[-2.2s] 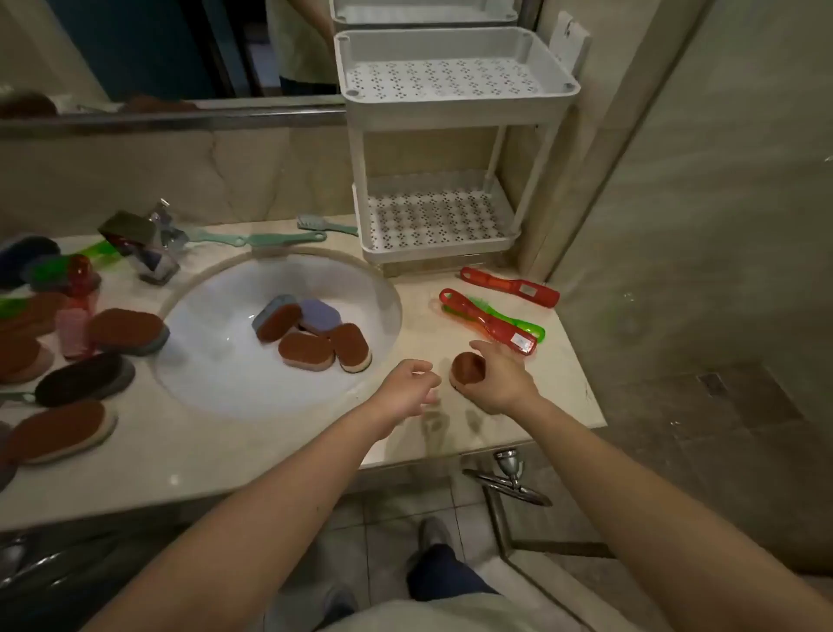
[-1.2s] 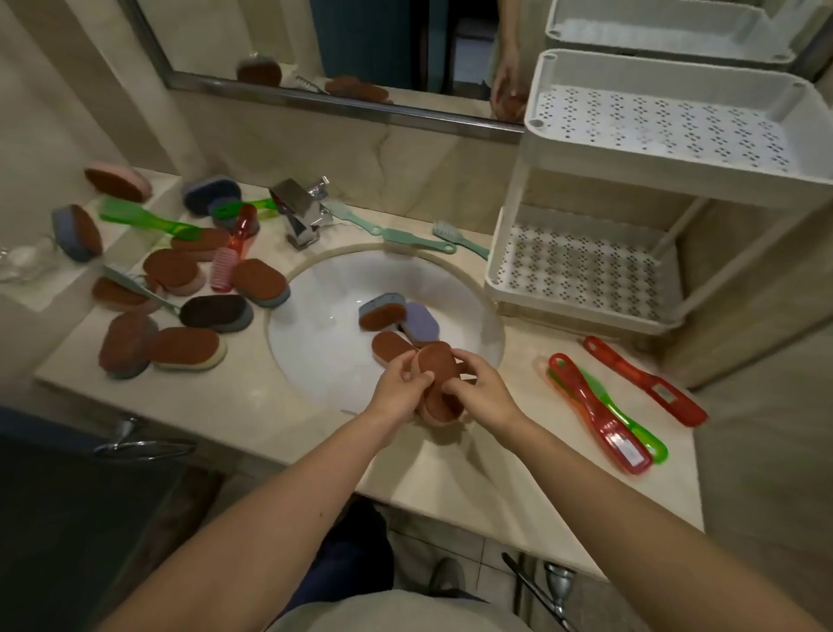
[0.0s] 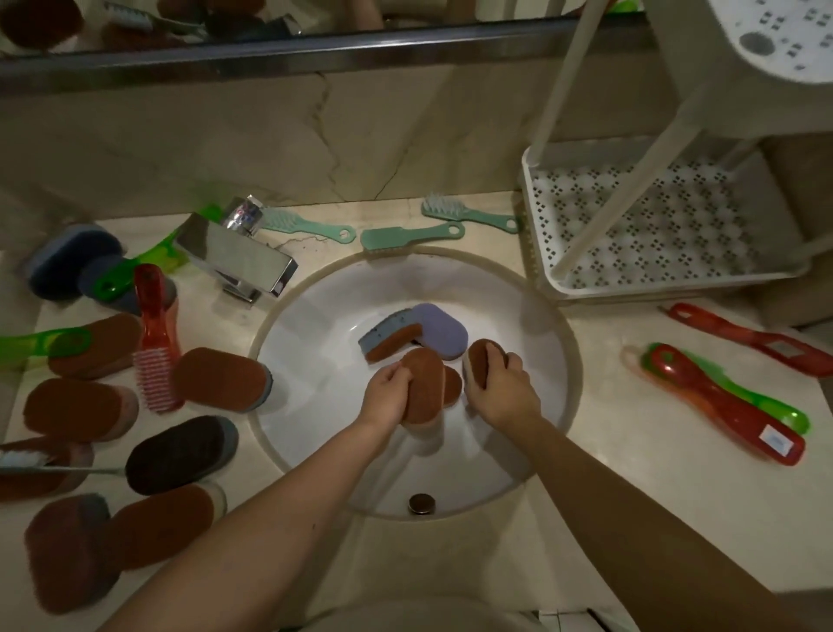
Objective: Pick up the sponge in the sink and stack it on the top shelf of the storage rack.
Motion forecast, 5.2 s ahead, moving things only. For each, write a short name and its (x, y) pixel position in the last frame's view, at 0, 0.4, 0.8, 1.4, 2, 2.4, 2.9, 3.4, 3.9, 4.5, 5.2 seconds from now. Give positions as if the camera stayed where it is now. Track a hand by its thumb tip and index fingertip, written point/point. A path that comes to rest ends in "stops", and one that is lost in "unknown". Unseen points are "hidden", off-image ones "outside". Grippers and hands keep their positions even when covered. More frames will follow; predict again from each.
brown and pink oval sponge: (422, 388) (430, 316) (402, 267) (482, 57) outside outside outside outside outside outside outside
brown and yellow oval sponge: (485, 366) (476, 316) (478, 260) outside outside outside outside outside outside outside outside
left hand: (405, 369)/(419, 365) (408, 304)/(402, 297) (387, 263)/(370, 246) outside outside outside outside outside outside outside (405, 338)/(411, 305)
right hand: (467, 374)/(490, 343) (480, 312)/(482, 285) (470, 276)/(479, 211) (774, 32)/outside outside outside outside outside outside outside (467, 347)/(448, 336)

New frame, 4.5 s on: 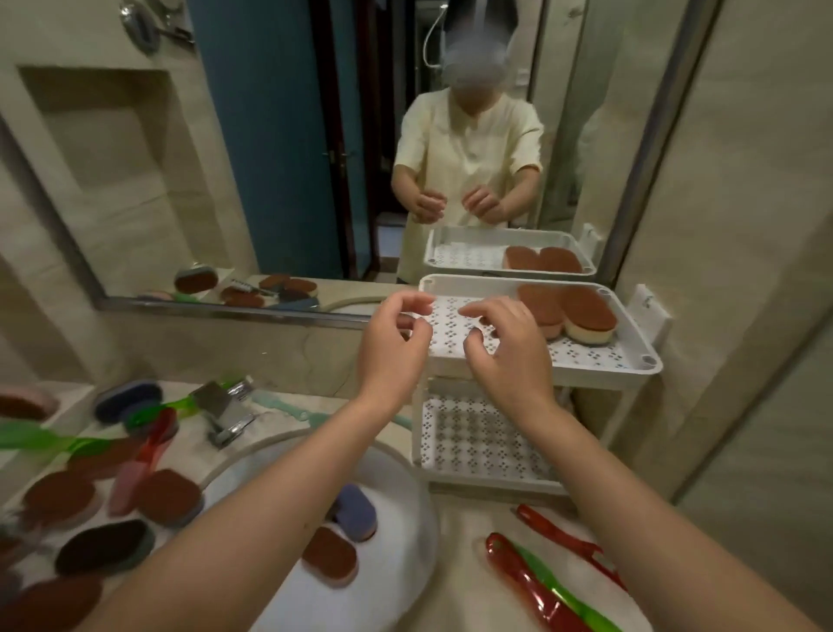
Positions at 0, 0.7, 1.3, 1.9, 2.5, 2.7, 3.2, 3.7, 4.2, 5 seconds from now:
brown and blue oval sponge: (310, 499) (310, 499) (312, 493) (321, 500) (309, 469) (302, 451) (281, 372) (317, 281) (428, 264) (453, 295)
brown and pink oval sponge: (329, 556) (329, 556) (319, 544) (322, 549) (345, 485) (340, 459) (321, 378) (356, 291) (465, 269) (491, 287)
left hand: (423, 323)/(435, 302) (294, 472)/(303, 448) (297, 511)/(305, 478) (301, 512)/(309, 496) (300, 466)/(296, 446) (290, 449)/(286, 429) (263, 368)/(256, 348) (319, 286)/(293, 257) (453, 288)/(428, 246) (471, 313)/(444, 285)
right hand: (474, 328)/(461, 313) (329, 485)/(322, 477) (313, 548)/(323, 530) (315, 565)/(331, 532) (335, 478)/(359, 470) (323, 454)/(351, 444) (309, 377)/(335, 358) (355, 297)/(373, 269) (467, 273)/(478, 251) (485, 297)/(502, 275)

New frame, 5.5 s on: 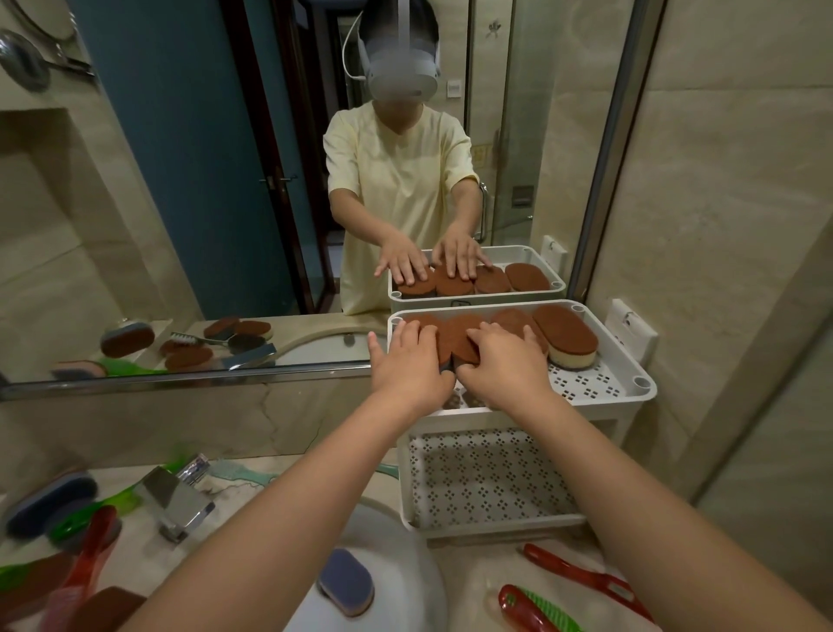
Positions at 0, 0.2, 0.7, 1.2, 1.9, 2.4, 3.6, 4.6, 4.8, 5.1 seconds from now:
brown and yellow oval sponge: outside outside outside outside outside outside outside (248, 468) (314, 429) (419, 398)
black, blue and brown oval sponge: outside outside outside outside outside outside outside (289, 434) (375, 394) (478, 370)
left hand: (446, 367)/(432, 323) (443, 367)/(435, 322) (445, 351)/(437, 313) (372, 398)/(372, 361) outside/(120, 617) outside outside (232, 436)/(216, 449) (315, 397)/(291, 399) (440, 363)/(414, 368)
right hand: (463, 364)/(466, 330) (472, 363)/(470, 337) (462, 366)/(465, 330) (424, 394)/(404, 363) (202, 620)/(170, 581) outside outside (305, 427)/(288, 386) (390, 382)/(397, 352) (489, 350)/(477, 344)

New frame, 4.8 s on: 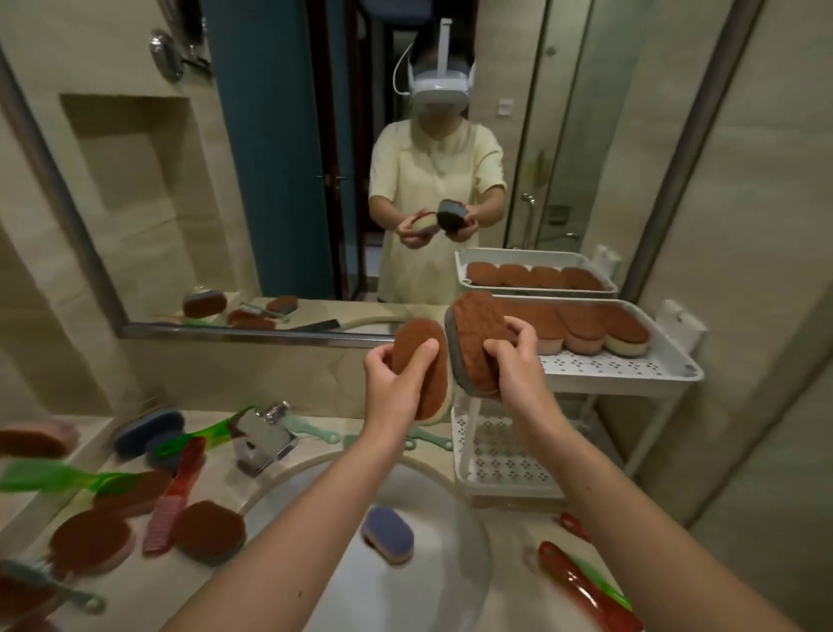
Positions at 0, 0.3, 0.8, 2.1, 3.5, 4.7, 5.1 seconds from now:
brown and yellow oval sponge: (422, 369) (507, 350) (562, 313) (543, 356) stops
black, blue and brown oval sponge: (478, 344) (555, 332) (603, 309) (626, 360) stops
brown and blue oval sponge: (210, 532) (210, 532) (210, 532) (210, 532) (210, 532) (106, 533) (14, 563)
brown and pink oval sponge: (91, 542) (91, 542) (91, 542) (91, 542) (91, 542) (91, 542) (107, 533)
left hand: (431, 341)/(403, 345) (541, 320)/(504, 331) (582, 322)/(565, 288) (548, 370)/(552, 338) (190, 536)/(189, 514) (98, 527)/(74, 519) outside
right hand: (489, 336)/(494, 315) (575, 317)/(558, 316) (616, 325)/(610, 282) (594, 363)/(595, 320) (235, 506)/(233, 479) (141, 508)/(129, 502) (85, 533)/(86, 518)

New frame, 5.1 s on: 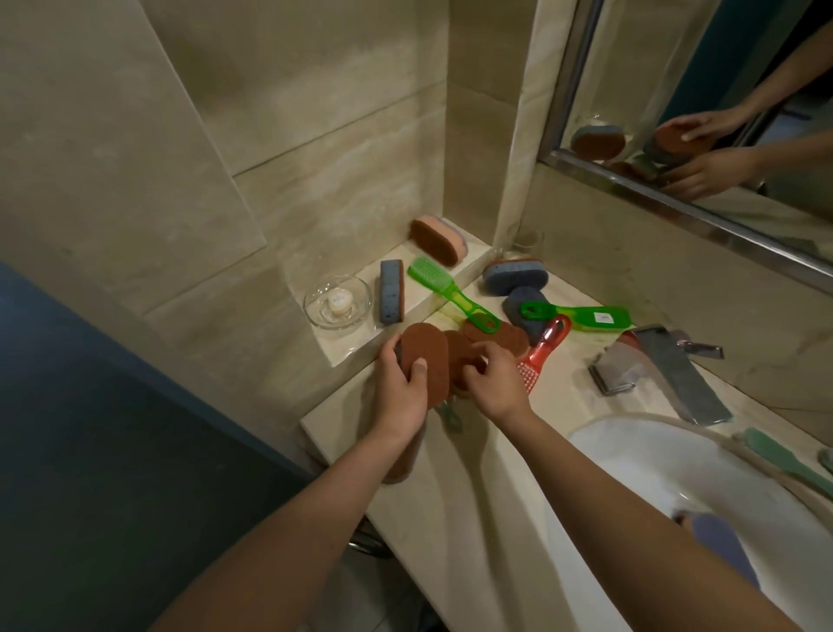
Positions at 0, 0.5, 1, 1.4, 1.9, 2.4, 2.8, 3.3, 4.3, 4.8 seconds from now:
brown and blue oval sponge: (424, 364) (416, 364) (433, 354) (533, 346) outside hidden hidden outside outside outside
brown and pink oval sponge: (461, 358) (457, 359) (484, 340) (589, 348) outside hidden hidden hidden hidden hidden
left hand: (417, 354)/(394, 330) (410, 355)/(388, 332) (424, 348)/(406, 329) (524, 338)/(503, 322) outside unknown
right hand: (467, 366)/(466, 349) (453, 379)/(469, 346) (497, 355)/(515, 317) (621, 380)/(635, 330) outside unknown

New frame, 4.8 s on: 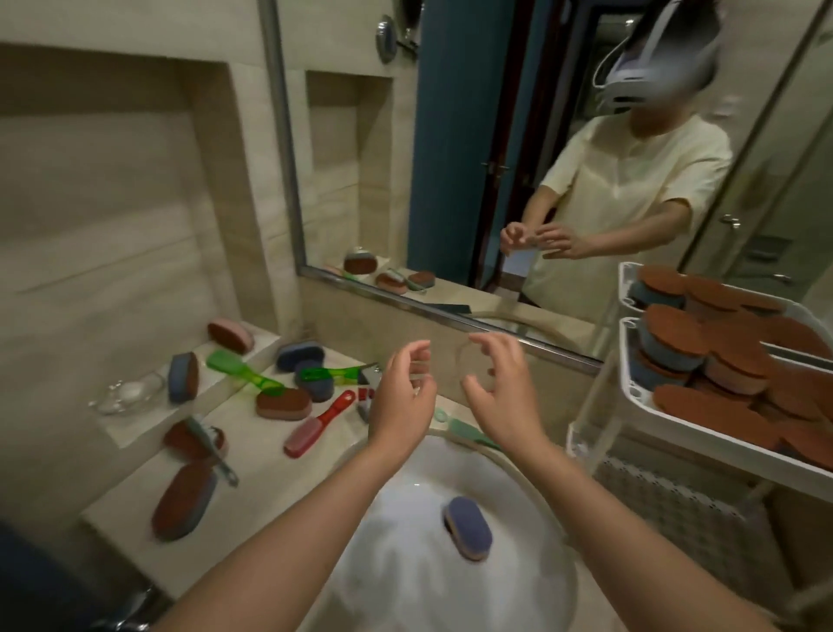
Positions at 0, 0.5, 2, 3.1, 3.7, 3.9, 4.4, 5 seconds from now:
brown and pink oval sponge: (284, 404) (284, 404) (278, 401) (260, 384) (317, 339) (372, 333) (510, 315) (765, 330)
brown and blue oval sponge: (314, 381) (314, 381) (314, 381) (292, 368) (353, 344) (410, 343) (571, 328) outside
left hand: (427, 375)/(431, 343) (288, 399)/(288, 378) (266, 390)/(255, 396) (241, 374)/(234, 368) (321, 342)/(294, 319) (382, 346)/(349, 310) (532, 341)/(490, 289) (782, 379)/(809, 313)
right hand: (470, 376)/(464, 337) (322, 384)/(325, 357) (264, 396)/(282, 391) (306, 358)/(299, 366) (362, 339)/(358, 325) (401, 352)/(419, 330) (572, 345)/(610, 307) (813, 387)/outside

